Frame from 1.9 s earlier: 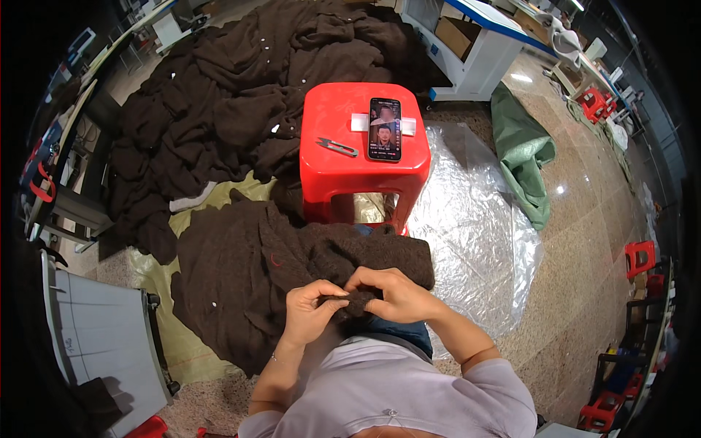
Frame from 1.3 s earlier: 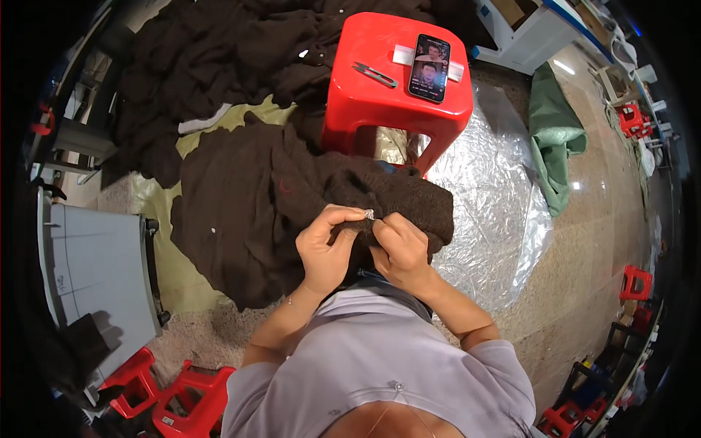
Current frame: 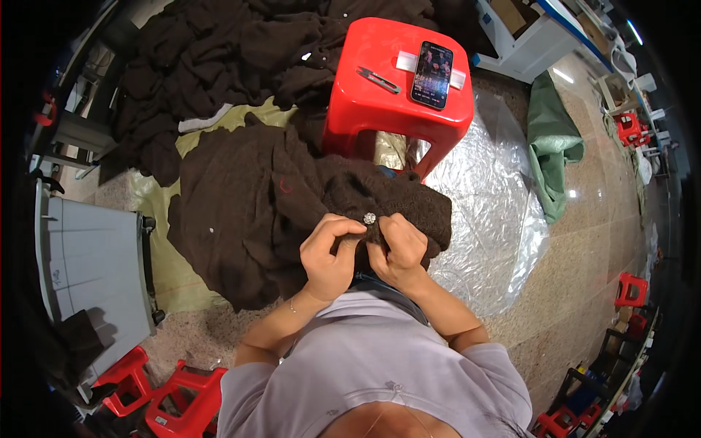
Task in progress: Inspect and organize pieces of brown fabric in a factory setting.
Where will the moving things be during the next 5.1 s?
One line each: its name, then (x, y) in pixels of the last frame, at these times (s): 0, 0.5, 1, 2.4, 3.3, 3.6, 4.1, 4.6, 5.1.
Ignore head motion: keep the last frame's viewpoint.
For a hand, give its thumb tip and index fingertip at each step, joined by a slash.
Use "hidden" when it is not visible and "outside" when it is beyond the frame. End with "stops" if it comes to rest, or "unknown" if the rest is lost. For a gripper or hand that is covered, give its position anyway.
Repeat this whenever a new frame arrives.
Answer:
brown knit cardigan: (367, 200) (363, 206) (430, 247) (295, 51) stops
brown knit cardigan: (221, 214) (221, 214) (221, 214) (221, 214) (204, 240) (234, 237) (299, 240) (300, 250) (283, 255)
left hand: (359, 228)/(360, 224) (346, 228)/(347, 220) (369, 297)/(393, 223) (245, 139)/(238, 127) (321, 255)/(314, 248) (308, 272)/(307, 254) (306, 295)/(309, 281) (316, 311)/(314, 289) (229, 278)/(231, 285)
right hand: (372, 232)/(376, 222) (371, 237)/(365, 210) (510, 274)/(511, 259) (356, 261)/(349, 244) (327, 251)/(303, 218) (380, 233)/(374, 223) (450, 277)/(451, 267) (454, 287)/(456, 272) (431, 287)/(431, 269)

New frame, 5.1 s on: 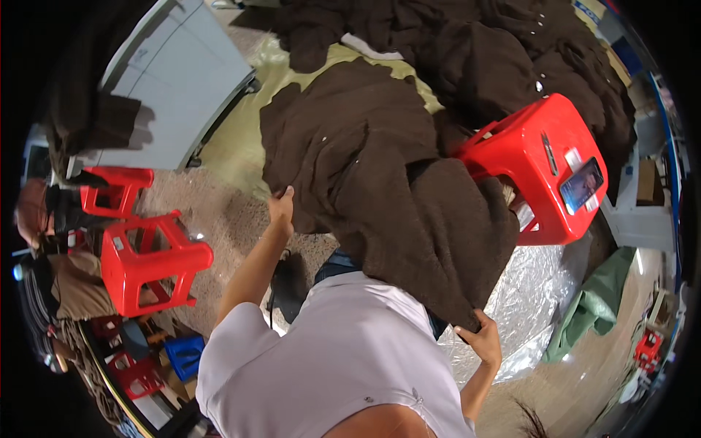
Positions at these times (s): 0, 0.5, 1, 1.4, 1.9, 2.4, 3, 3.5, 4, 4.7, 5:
brown knit cardigan: (400, 214) (407, 206) (452, 217) (436, 229) (487, 274) (470, 247) (488, 298) (475, 260) (459, 247) (457, 253) (467, 252)
left hand: (298, 186)/(292, 191) (338, 163)/(331, 153) (383, 214)/(400, 201) (280, 178)/(279, 170) (352, 179)/(365, 162) (345, 199)/(347, 182) (293, 148)/(316, 118) (429, 172)/(437, 163) (446, 205)/(450, 188) (411, 240)/(414, 229) (454, 217)/(466, 201)
right hand: (453, 330)/(462, 317) (461, 279)/(470, 258) (446, 285)/(455, 270) (522, 348)/(522, 340) (550, 408)/(555, 403) (568, 400)/(576, 397) outside (573, 405)/(574, 405) (573, 375)/(572, 375) (561, 381)/(561, 380) (556, 363)/(561, 361)

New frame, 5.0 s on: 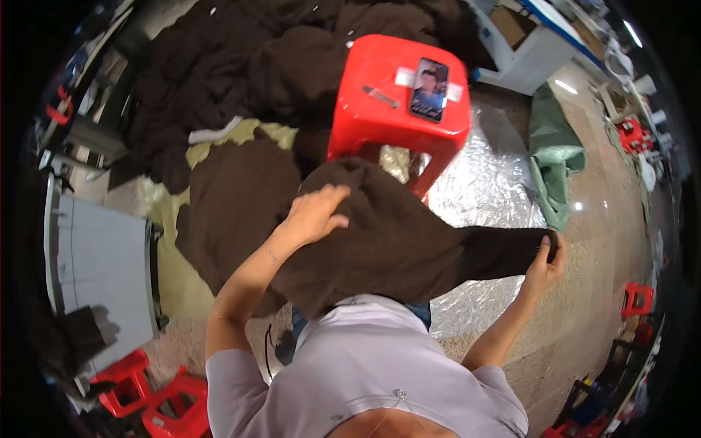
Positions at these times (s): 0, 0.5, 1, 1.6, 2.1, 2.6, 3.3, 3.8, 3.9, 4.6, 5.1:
left hand: (344, 217)/(342, 198) (355, 232)/(357, 218) (334, 244)/(338, 238) (344, 238)/(344, 234) (340, 246)/(346, 250) (339, 244)/(342, 240) (338, 246)/(344, 248) (340, 255)/(343, 248) (343, 258)/(345, 250) (343, 243)/(350, 236) (341, 247)/(348, 236)
right hand: (548, 239)/(552, 234) (464, 299)/(456, 294) (349, 276)/(346, 263) (346, 277)/(344, 258) (351, 269)/(351, 257) (350, 274)/(348, 260) (352, 272)/(352, 259) (355, 265)/(355, 248) (356, 270)/(358, 257) (364, 249)/(366, 242) (358, 255)/(360, 241)

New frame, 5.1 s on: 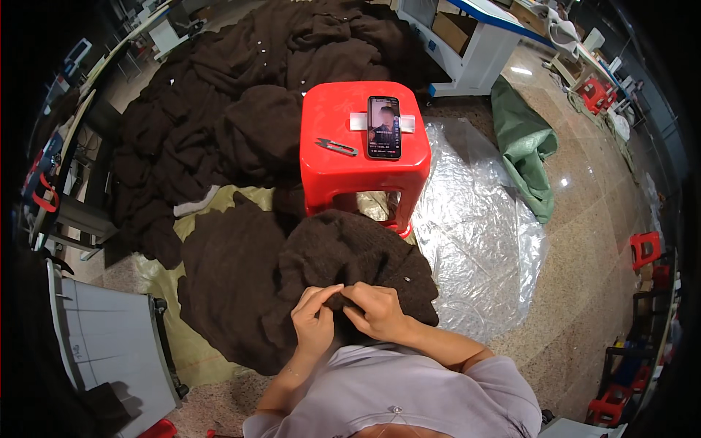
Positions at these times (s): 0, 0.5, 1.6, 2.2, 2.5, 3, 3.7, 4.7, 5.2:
left hand: (332, 300)/(335, 290) (312, 290)/(306, 288) (340, 295)/(338, 290) (343, 303)/(343, 297) (343, 294)/(342, 283) (335, 293)/(336, 282) (305, 285)/(306, 273) (340, 293)/(338, 287) (341, 298)/(339, 292)
right hand: (348, 305)/(347, 292) (375, 277)/(376, 269) (348, 295)/(354, 292) (346, 290)/(352, 287) (347, 293)/(352, 289) (346, 297)/(350, 293) (420, 269)/(406, 252) (357, 299)/(350, 292) (358, 311)/(358, 301)

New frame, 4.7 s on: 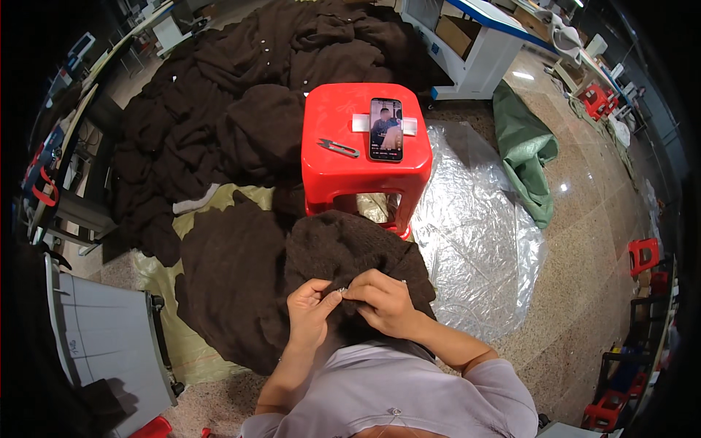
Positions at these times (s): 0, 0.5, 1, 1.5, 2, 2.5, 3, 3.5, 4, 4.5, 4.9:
left hand: (340, 294)/(337, 289) (340, 299)/(338, 293) (339, 300)/(339, 299) (339, 297)/(334, 293) (337, 298)/(338, 295) (345, 297)/(348, 285) (290, 304)/(286, 299) (343, 306)/(338, 301) (341, 296)/(341, 290) (308, 285)/(311, 276) (293, 282)/(297, 274)
right hand: (356, 301)/(349, 293) (357, 312)/(357, 303) (359, 314)/(361, 306) (352, 310)/(357, 300) (355, 309)/(358, 304) (363, 299)/(361, 291) (412, 280)/(400, 259) (352, 303)/(361, 300) (350, 295)/(359, 295) (366, 306)/(364, 285) (422, 267)/(417, 251)

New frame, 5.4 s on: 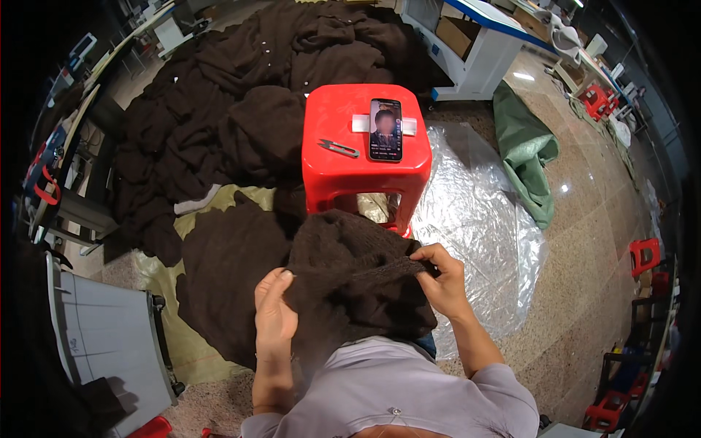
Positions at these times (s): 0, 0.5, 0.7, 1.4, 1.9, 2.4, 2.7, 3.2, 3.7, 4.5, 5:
left hand: (290, 275)/(296, 270) (338, 287)/(345, 286) (340, 287)/(345, 285) (347, 308)/(347, 303) (343, 301)/(342, 289) (342, 301)/(341, 289) (342, 307)/(342, 298) (339, 297)/(339, 292) (340, 294)/(336, 290) (312, 286)/(306, 283) (311, 309)/(307, 303)
right hand: (416, 275)/(409, 256) (359, 304)/(354, 297) (362, 302)/(354, 295) (368, 317)/(362, 308) (363, 312)/(359, 299) (361, 307)/(356, 296) (363, 311)/(357, 303) (352, 311)/(359, 301) (358, 304)/(356, 294) (396, 272)/(381, 261) (398, 288)/(384, 259)

